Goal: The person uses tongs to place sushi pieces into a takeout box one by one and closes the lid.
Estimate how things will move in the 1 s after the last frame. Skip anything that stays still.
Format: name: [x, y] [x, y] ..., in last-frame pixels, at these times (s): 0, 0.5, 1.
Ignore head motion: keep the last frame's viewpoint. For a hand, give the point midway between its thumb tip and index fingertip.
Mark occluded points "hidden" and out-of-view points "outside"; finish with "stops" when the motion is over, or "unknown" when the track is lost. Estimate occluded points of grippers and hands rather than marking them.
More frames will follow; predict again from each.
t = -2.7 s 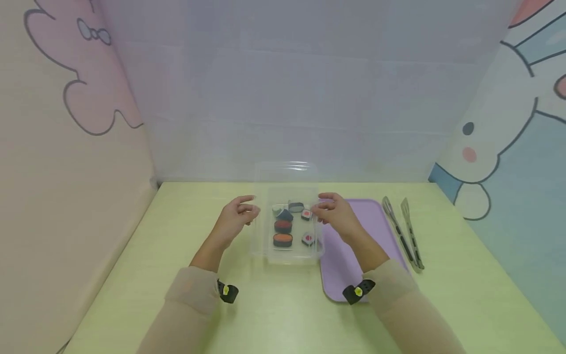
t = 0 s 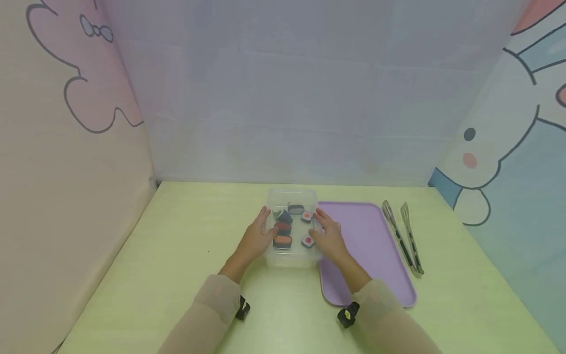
right hand: [311, 222] [309, 222] [312, 208]

